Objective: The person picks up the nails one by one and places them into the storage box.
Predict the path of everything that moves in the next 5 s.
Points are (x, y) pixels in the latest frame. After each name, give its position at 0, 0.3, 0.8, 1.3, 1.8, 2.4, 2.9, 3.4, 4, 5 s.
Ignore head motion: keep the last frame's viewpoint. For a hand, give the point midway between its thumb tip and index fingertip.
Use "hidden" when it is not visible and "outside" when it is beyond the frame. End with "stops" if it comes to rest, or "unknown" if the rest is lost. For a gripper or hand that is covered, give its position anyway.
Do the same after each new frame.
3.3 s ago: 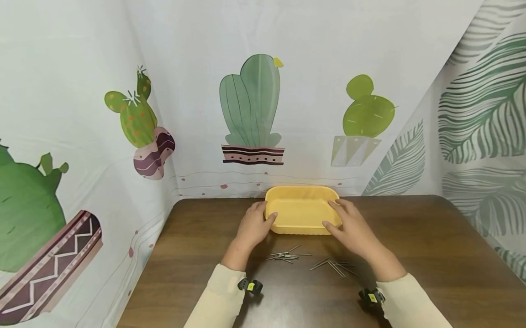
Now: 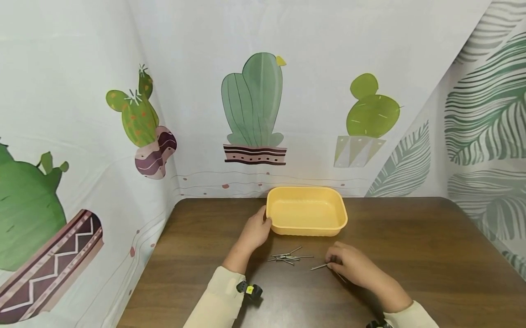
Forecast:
thin metal nail: (321, 266) (320, 264) (322, 248) (322, 231) (321, 221) (318, 215) (313, 213) stops
right hand: (330, 266) (331, 264) (332, 250) (332, 235) (331, 223) (329, 215) (329, 210) (328, 214) (328, 219) (325, 241)

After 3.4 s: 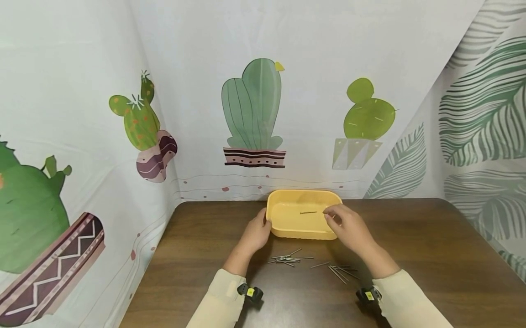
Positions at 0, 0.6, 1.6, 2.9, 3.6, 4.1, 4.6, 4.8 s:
thin metal nail: (320, 265) (320, 265) (320, 265) (320, 265) (319, 264) (318, 262) (317, 253) (317, 251)
right hand: (327, 215) (327, 220) (325, 241) (322, 265) (323, 266) (323, 262) (322, 256) (322, 252)

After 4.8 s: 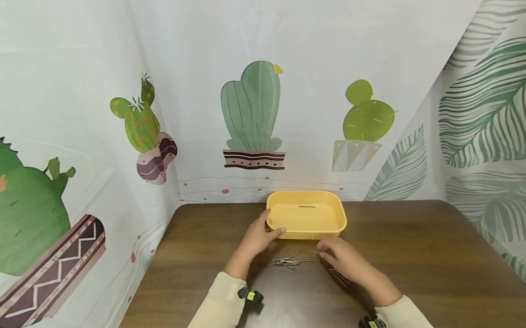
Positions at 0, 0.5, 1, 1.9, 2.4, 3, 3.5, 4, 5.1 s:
thin metal nail: (316, 253) (316, 248) (320, 237) (320, 219) (318, 215) (319, 214) (319, 213) (313, 222) (313, 222)
right hand: (321, 255) (320, 250) (324, 239) (324, 221) (322, 216) (322, 214) (322, 211) (323, 206) (327, 219)

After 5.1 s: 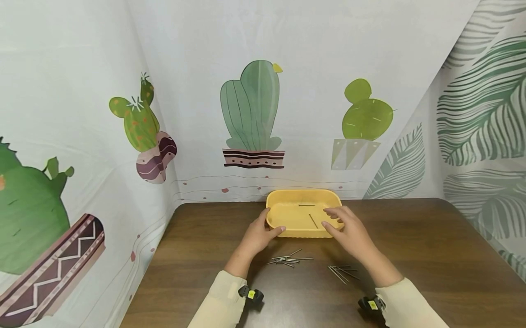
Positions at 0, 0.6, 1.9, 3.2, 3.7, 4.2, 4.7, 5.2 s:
thin metal nail: hidden hidden (337, 268) (333, 267) (333, 265) (333, 264) (333, 261) (332, 253)
right hand: (326, 218) (328, 240) (337, 274) (337, 270) (336, 267) (335, 265) (333, 263) (331, 255)

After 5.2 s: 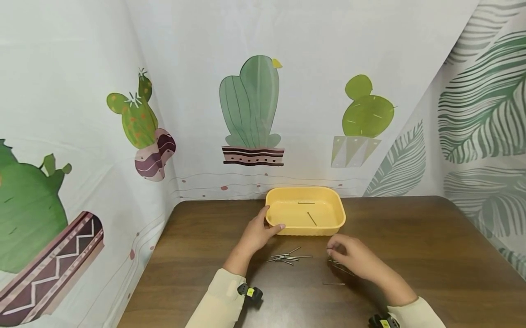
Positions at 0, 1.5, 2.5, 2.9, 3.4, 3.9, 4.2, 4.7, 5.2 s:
thin metal nail: (331, 251) (325, 206) (315, 222) (315, 222) hidden hidden hidden hidden hidden
right hand: (331, 253) (329, 202) (326, 194) (327, 194) (328, 195) (332, 202) (335, 208) (346, 228) (357, 255)

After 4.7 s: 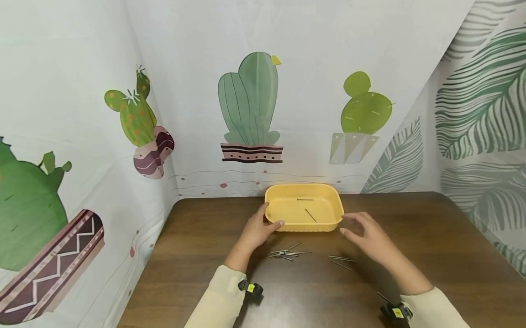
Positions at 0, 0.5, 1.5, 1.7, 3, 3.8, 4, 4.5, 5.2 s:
thin metal nail: (385, 298) (385, 298) (389, 301) (389, 300) (377, 280) (364, 249) (358, 243) (345, 227) (329, 214)
right hand: (345, 224) (356, 251) (385, 298) (386, 298) (378, 286) (363, 251) (358, 245) (346, 227) (334, 214)

